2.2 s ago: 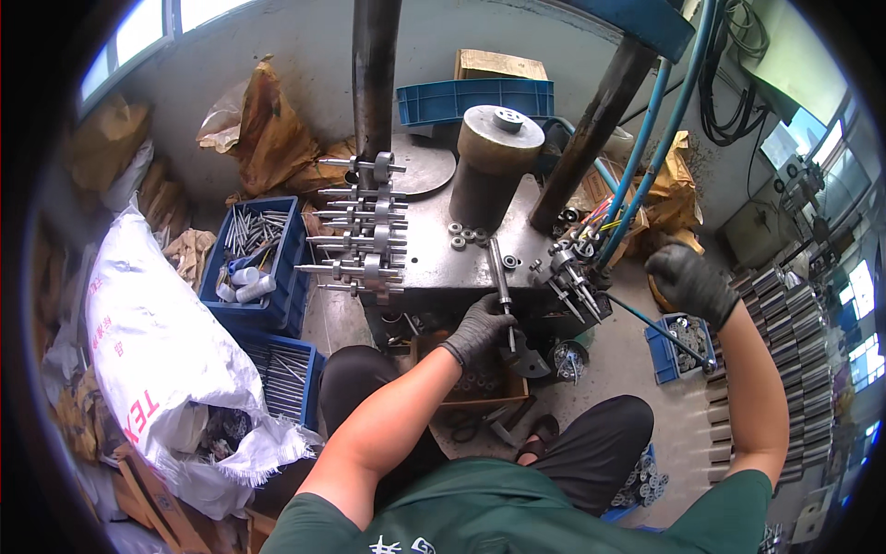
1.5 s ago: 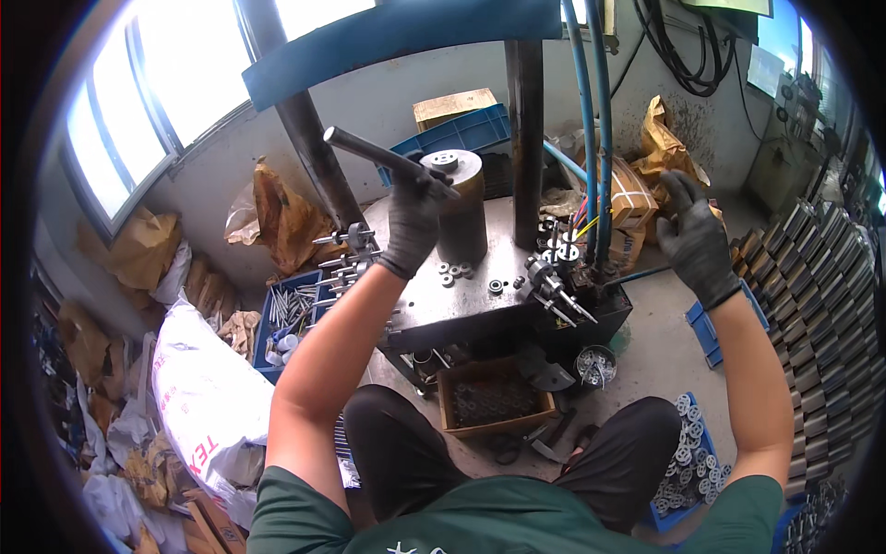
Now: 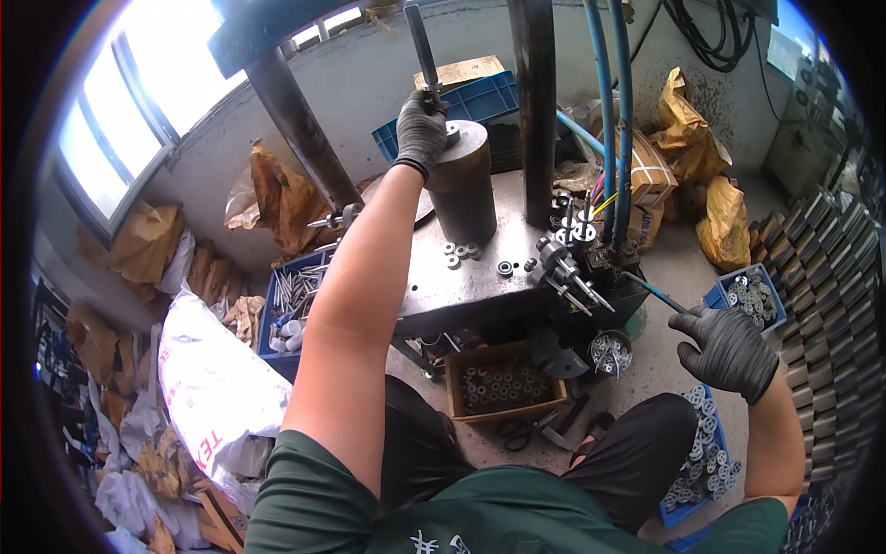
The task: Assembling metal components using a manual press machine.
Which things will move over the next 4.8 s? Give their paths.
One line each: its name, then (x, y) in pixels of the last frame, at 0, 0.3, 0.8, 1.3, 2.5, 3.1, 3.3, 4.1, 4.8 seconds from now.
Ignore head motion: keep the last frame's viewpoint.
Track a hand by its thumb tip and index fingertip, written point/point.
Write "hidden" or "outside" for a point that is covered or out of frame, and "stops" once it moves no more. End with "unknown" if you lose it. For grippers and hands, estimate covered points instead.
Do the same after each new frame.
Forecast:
steel sleeve tube: (421, 44) (426, 44) (435, 47) (437, 49) (439, 74) (437, 76) (437, 78) (442, 83) (444, 86)
blue press lever with ball knob: (664, 299) (664, 318) (657, 323) (656, 323) (661, 288) (659, 310) (660, 326) (658, 317) (660, 316)
left hand: (448, 103)/(443, 93) (449, 104)/(449, 103) stops
right hand: (693, 350)/(685, 325) (688, 382)/(683, 367) (686, 388)/(684, 383) (690, 382)/(688, 379) (709, 291)/(705, 264) (692, 370)/(686, 355) (682, 400)/(681, 390) (691, 383)/(683, 363) (692, 382)/(685, 366)

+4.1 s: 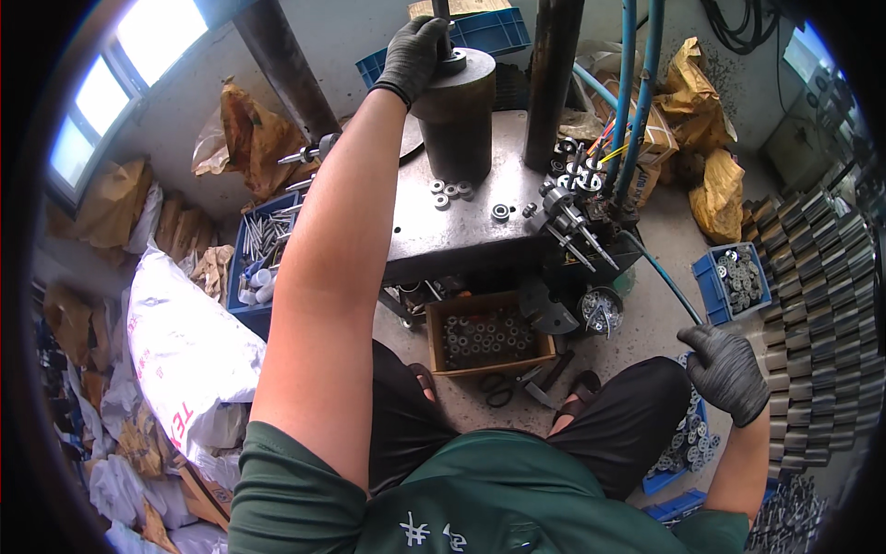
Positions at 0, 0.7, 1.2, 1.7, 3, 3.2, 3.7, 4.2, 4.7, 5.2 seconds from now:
steel sleeve tube: (440, 8) (443, 11) (440, 9) outside (484, 211) stops
steel shaft with bearing: hidden hidden hidden (445, 48) (508, 290) (497, 286) (528, 307) (509, 348) (496, 336) (481, 333)
round metal wheel: (454, 60) (454, 60) (454, 60) (449, 62) (530, 324) (528, 305) (565, 291) (526, 311) (507, 298) (494, 290)
blue press lever with ball knob: (667, 281) (670, 280) (687, 208) (680, 192) (688, 272) stops
left hand: (443, 23)/(449, 26) (445, 25)/(450, 27) (442, 23)/(450, 25) (454, 29)/(452, 22) (506, 274)/(520, 280) (501, 280)/(511, 272) (488, 308)/(494, 285) (529, 329)/(533, 302) (507, 304)/(515, 293) (481, 282)/(493, 281)
right hand: (696, 355)/(688, 333) (696, 354)/(689, 336) (726, 125)/(722, 106) (711, 106)/(716, 87) (569, 310)/(565, 286) (559, 290)/(527, 288) (570, 312)/(567, 269) (541, 321)/(538, 285) (543, 291)/(536, 273) (507, 263)/(509, 241)

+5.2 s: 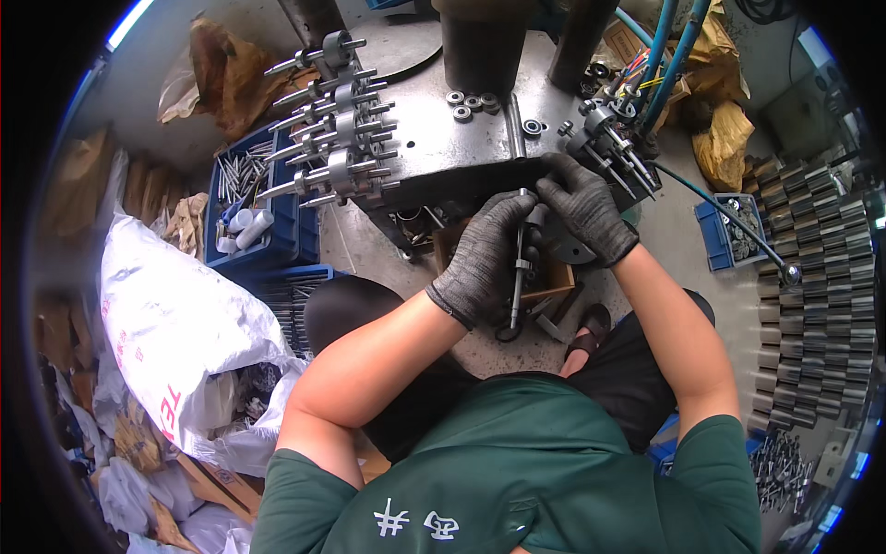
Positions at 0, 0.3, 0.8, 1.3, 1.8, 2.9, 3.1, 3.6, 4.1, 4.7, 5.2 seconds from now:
steel sleeve tube: (515, 126) (511, 125) (603, 199) (562, 207) (604, 201) (575, 208) (563, 218) (610, 190) (596, 198) (597, 200) (630, 215)
steel shaft with bearing: (521, 260) (508, 237) (508, 240) (526, 256) (521, 253) (536, 265) (532, 264) (539, 274) (540, 278) (538, 277) (533, 263)
round metal wheel: (530, 212) (505, 191) (510, 192) (521, 215) (520, 206) (534, 219) (531, 221) (545, 231) (547, 243) (545, 234) (536, 216)
left hand: (523, 201)/(531, 201) (485, 178)/(509, 181) (483, 170)/(520, 189) (503, 183)/(542, 203) (500, 177)/(544, 188) (518, 186)/(550, 211) (518, 186)/(547, 216) (523, 189)/(571, 213) (536, 203)/(565, 225) (528, 195)/(568, 228) (512, 179)/(553, 203)
right hand: (540, 183)/(540, 160) (506, 152)/(516, 128) (602, 197)/(576, 175) (572, 230)/(587, 166) (614, 206)/(571, 185) (586, 232)/(591, 178) (563, 233)/(553, 201) (592, 206)/(587, 179) (568, 225)/(569, 183) (575, 218)/(572, 182) (617, 233)/(635, 168)

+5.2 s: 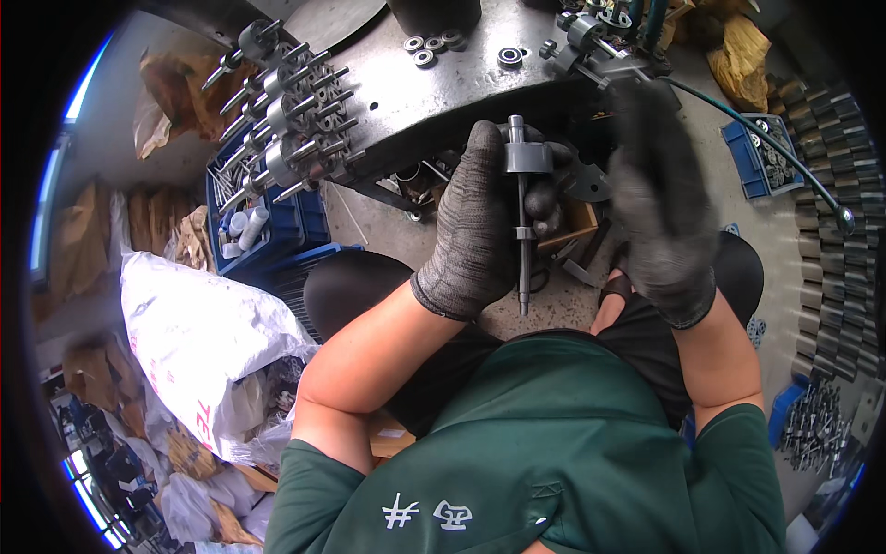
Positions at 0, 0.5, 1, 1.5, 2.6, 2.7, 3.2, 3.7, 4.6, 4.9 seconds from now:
steel sleeve tube: (637, 145) (603, 153) (558, 153) (570, 134) (668, 127) (659, 134) (653, 105) (599, 117) (582, 124) (545, 132)
steel shaft with bearing: (523, 219) (516, 220) (527, 227) (534, 228) (535, 226) (535, 226) (534, 233) (526, 241) (530, 243) (482, 200)
round metal wheel: (526, 158) (518, 153) (531, 165) (541, 167) (546, 173) (546, 172) (544, 175) (543, 189) (546, 190) (471, 143)
left hand: (476, 121)/(540, 140) (471, 121)/(540, 144) (483, 129)/(541, 162) (491, 128)/(551, 155) (497, 124)/(552, 154) (498, 126)/(552, 155) (479, 119)/(560, 158) (494, 133)/(566, 158) (498, 137)/(566, 169) (429, 124)/(484, 127)
right hand: (625, 170)/(637, 80) (617, 167)/(572, 105) (572, 178)/(546, 123) (610, 172)/(592, 95) (665, 174)/(629, 87) (648, 174)/(621, 85) (657, 117)/(612, 74) (578, 159)/(569, 97) (563, 157)/(568, 95) (553, 151)/(533, 107)

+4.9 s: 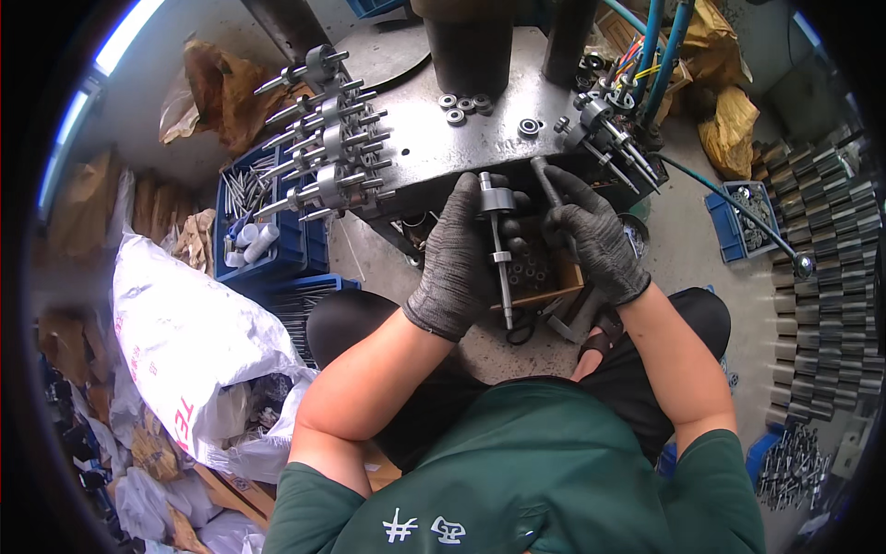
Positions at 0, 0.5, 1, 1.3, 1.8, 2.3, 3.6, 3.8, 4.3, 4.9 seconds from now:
steel sleeve tube: (554, 198) (503, 115) (512, 125) stops
steel shaft with bearing: (498, 249) (491, 208) (485, 207) (496, 185) (292, 89) (304, 103) (298, 99) (299, 95) (308, 87) (296, 100)
round metal wheel: (496, 201) (464, 171) (468, 170) (499, 185) (308, 78) (315, 95) stops
left hand: (465, 180)/(507, 189) (440, 177)/(457, 159) (455, 168)/(469, 148) (502, 206)/(484, 163) (324, 99)/(335, 61) (311, 112)/(308, 76) (325, 109)/(304, 81) (285, 102)/(283, 85) (339, 82)/(350, 52) (477, 161)/(456, 147)
right hand: (557, 215)/(544, 176) (498, 137)/(505, 120) (553, 220)/(546, 194) (579, 297)/(565, 271) (573, 309)/(557, 278) (575, 309)/(560, 279) (584, 302)/(568, 273) (589, 299)/(573, 269) (595, 294)/(579, 264) (589, 288)/(574, 256)

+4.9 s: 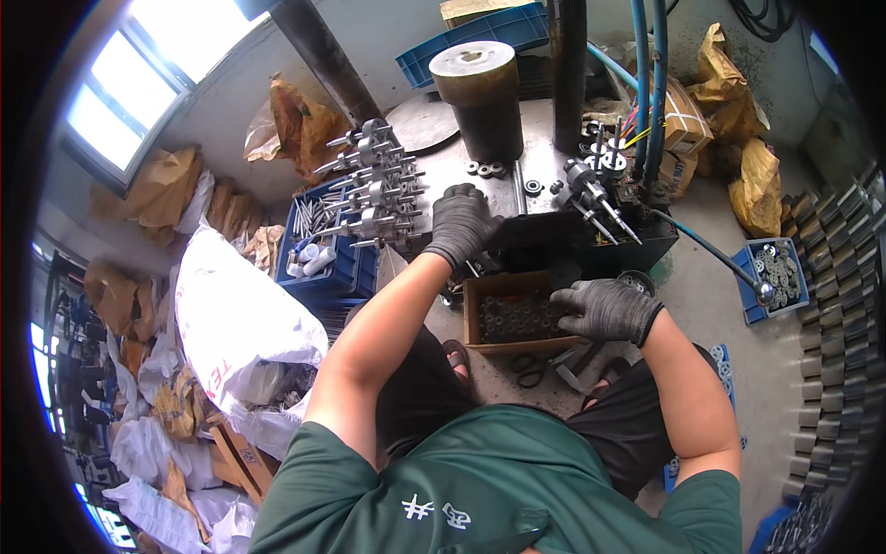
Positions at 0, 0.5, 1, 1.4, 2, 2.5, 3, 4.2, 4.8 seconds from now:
plain steel shaft: hidden hidden hidden hidden (350, 312) (555, 257) (572, 289) hidden (575, 252)
small ball bearing: hidden hidden hidden hidden (596, 289) (588, 240) (583, 257) hidden hidden
left hand: (493, 216)/(478, 204) (552, 273)/(544, 247) (372, 313)/(368, 312) (382, 328)/(383, 331) (359, 321)/(357, 309) (552, 293)/(566, 273) (563, 329)/(577, 312) (531, 293)/(537, 274) (537, 279)/(546, 258)
right hand: (566, 324)/(560, 298) (564, 261)/(550, 266) (603, 314)/(593, 296) (628, 318)/(618, 317) (602, 296)/(593, 278) (595, 254)/(591, 226) (591, 265)/(585, 240) (562, 247)/(555, 255) (566, 271)/(565, 270)

